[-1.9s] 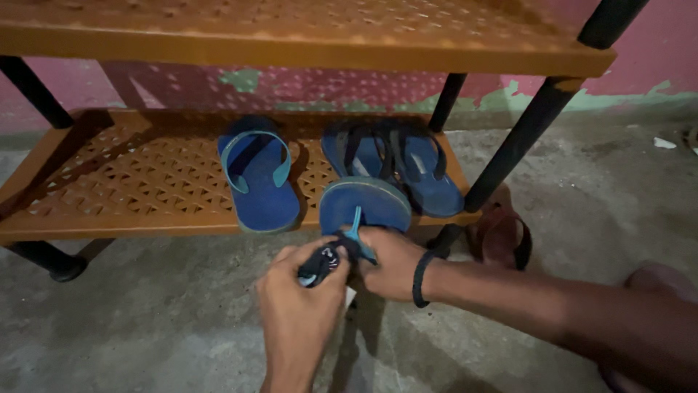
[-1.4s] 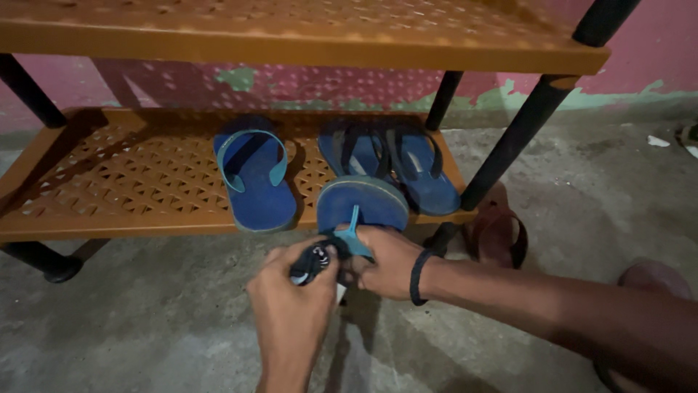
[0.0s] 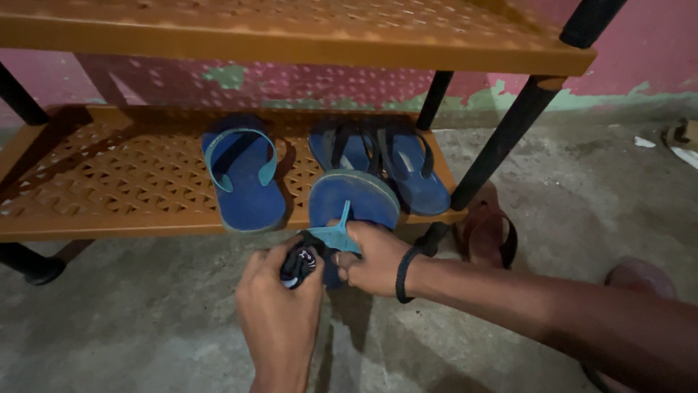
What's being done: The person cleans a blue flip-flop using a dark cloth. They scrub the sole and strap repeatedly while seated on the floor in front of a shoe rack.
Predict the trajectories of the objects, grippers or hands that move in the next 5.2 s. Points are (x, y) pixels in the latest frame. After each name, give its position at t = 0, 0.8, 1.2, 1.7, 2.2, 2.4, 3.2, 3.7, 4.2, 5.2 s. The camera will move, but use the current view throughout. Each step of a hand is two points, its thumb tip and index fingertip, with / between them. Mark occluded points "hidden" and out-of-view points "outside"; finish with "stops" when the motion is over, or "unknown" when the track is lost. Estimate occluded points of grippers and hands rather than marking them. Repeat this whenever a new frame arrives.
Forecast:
dark cloth with white print: (301, 263) (324, 266) (312, 261) (318, 259) (322, 260) (309, 261) (318, 260) (314, 260) stops
left hand: (314, 259)/(298, 239) (339, 269)/(324, 236) (320, 262)/(304, 241) (324, 263)/(308, 234) (327, 263)/(317, 235) (311, 260)/(298, 240) (331, 253)/(318, 233) (326, 251)/(310, 240) (315, 260)/(299, 238) (324, 250)/(307, 236)

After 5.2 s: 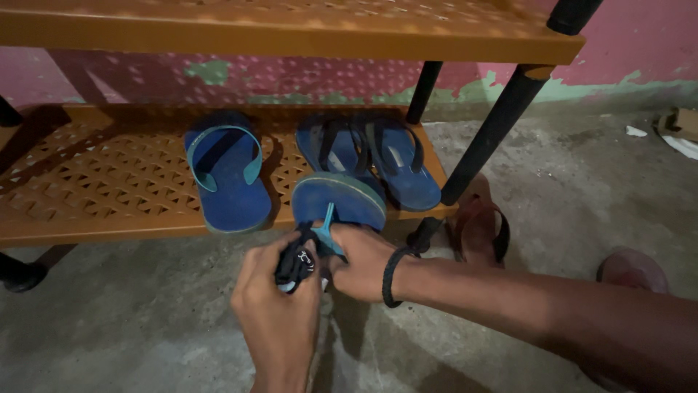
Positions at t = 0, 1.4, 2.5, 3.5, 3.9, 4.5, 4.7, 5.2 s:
blue flip-flop with turquoise strap: (333, 218) (345, 228) (358, 230) (360, 235) (373, 221) (363, 227) (360, 228) (354, 233)
dark cloth with white print: (296, 261) (283, 265) (299, 265) (312, 258) (336, 257) (368, 280) (358, 279) (373, 285)
left hand: (309, 250)/(293, 236) (294, 251)/(283, 242) (310, 253)/(299, 249) (328, 254)/(309, 233) (352, 251)/(334, 233) (371, 307)/(358, 267) (364, 299)/(350, 257) (376, 306)/(361, 257)
right hand: (328, 263)/(307, 246) (338, 269)/(326, 268) (332, 256)/(338, 271) (348, 211)/(332, 249) (354, 207)/(321, 221) (355, 202)/(320, 209) (356, 208)/(324, 212) (347, 211)/(315, 215)

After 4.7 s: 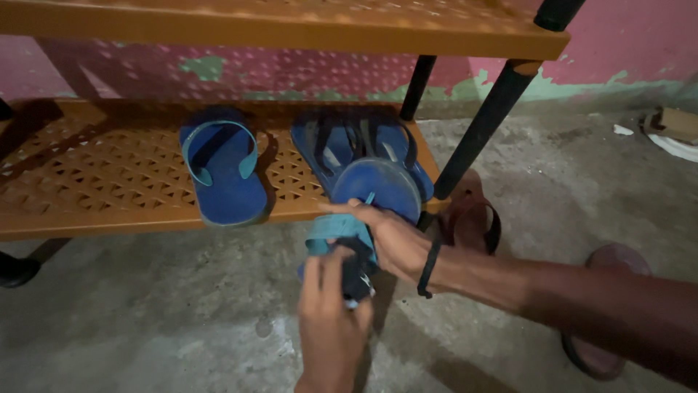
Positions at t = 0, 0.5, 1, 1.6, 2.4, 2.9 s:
dark cloth with white print: (356, 272) (370, 278) (324, 261) (348, 269) (350, 267) (367, 273)
left hand: (361, 292)/(348, 250) (373, 298)/(359, 250) (329, 273)/(312, 240) (355, 282)/(339, 255) (352, 283)/(339, 252) (370, 303)/(360, 258)
right hand: (353, 203)/(322, 209) (345, 206)/(313, 211) (350, 199)/(318, 208) (354, 191)/(324, 213) stops

